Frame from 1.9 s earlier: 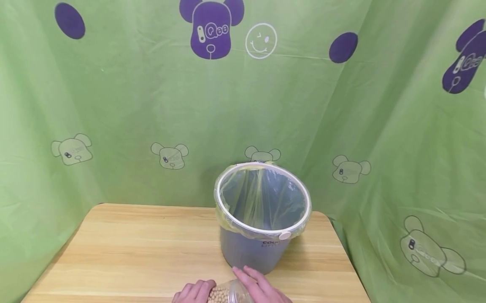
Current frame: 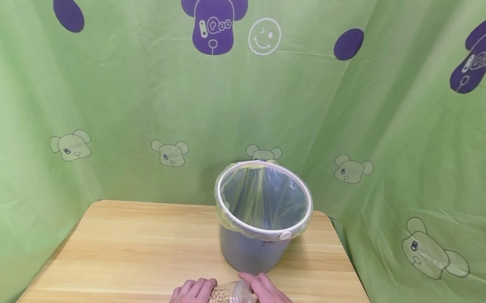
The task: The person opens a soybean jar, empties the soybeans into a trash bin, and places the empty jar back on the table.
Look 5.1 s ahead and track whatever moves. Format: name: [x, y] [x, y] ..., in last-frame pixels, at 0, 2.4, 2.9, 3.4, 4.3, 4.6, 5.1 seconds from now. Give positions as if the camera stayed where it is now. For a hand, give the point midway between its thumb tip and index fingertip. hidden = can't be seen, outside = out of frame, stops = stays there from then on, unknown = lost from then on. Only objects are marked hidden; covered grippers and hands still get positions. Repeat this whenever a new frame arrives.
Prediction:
clear plastic jar: [219, 295] [204, 296] [190, 286] [176, 276] [193, 220] [212, 211] [224, 193]
clear jar lid: [245, 293] outside hidden hidden hidden hidden hidden
soybeans: [220, 295] [200, 298] [186, 289] [172, 279] [188, 223] [207, 214] [220, 196]
left hand: [235, 294] [219, 299] unknown
right hand: [248, 288] [298, 281] [326, 202] [312, 202] stops

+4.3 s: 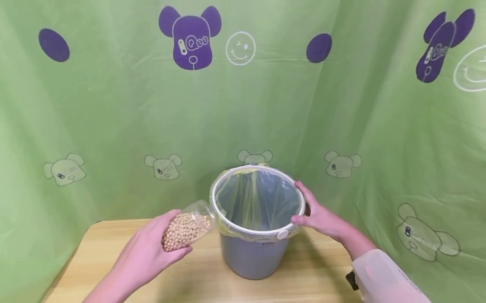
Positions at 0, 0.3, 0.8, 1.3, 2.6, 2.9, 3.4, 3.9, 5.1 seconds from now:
clear plastic jar: [188, 227] [205, 217] [216, 198] stops
soybeans: [183, 231] [200, 220] [212, 202] [212, 197] stops
left hand: [199, 228] [217, 216] [229, 199] [220, 198] [216, 201] [218, 200] [218, 198] [219, 196] [217, 194]

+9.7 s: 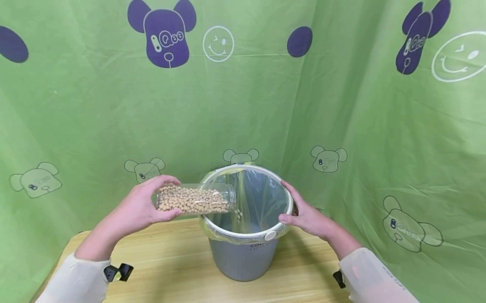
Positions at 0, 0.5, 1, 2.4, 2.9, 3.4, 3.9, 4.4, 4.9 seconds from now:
soybeans: [193, 200] [193, 200] [194, 201] [195, 202] [195, 202] [196, 202] [198, 202] [203, 204] [208, 206]
left hand: [193, 198] [194, 197] [194, 197] [193, 195] [194, 194] [196, 192] [196, 189] stops

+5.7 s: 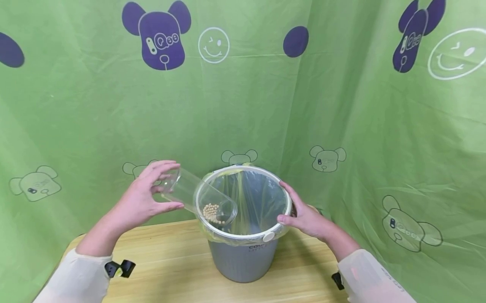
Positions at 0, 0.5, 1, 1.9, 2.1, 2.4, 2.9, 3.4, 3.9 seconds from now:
clear plastic jar: [198, 195] [197, 194] [195, 187] [201, 181] [206, 185] [203, 184] [199, 179] [165, 176] hidden
left hand: [193, 186] [191, 180] [192, 180] [199, 176] [201, 179] [202, 178] [185, 173] [156, 190] unknown

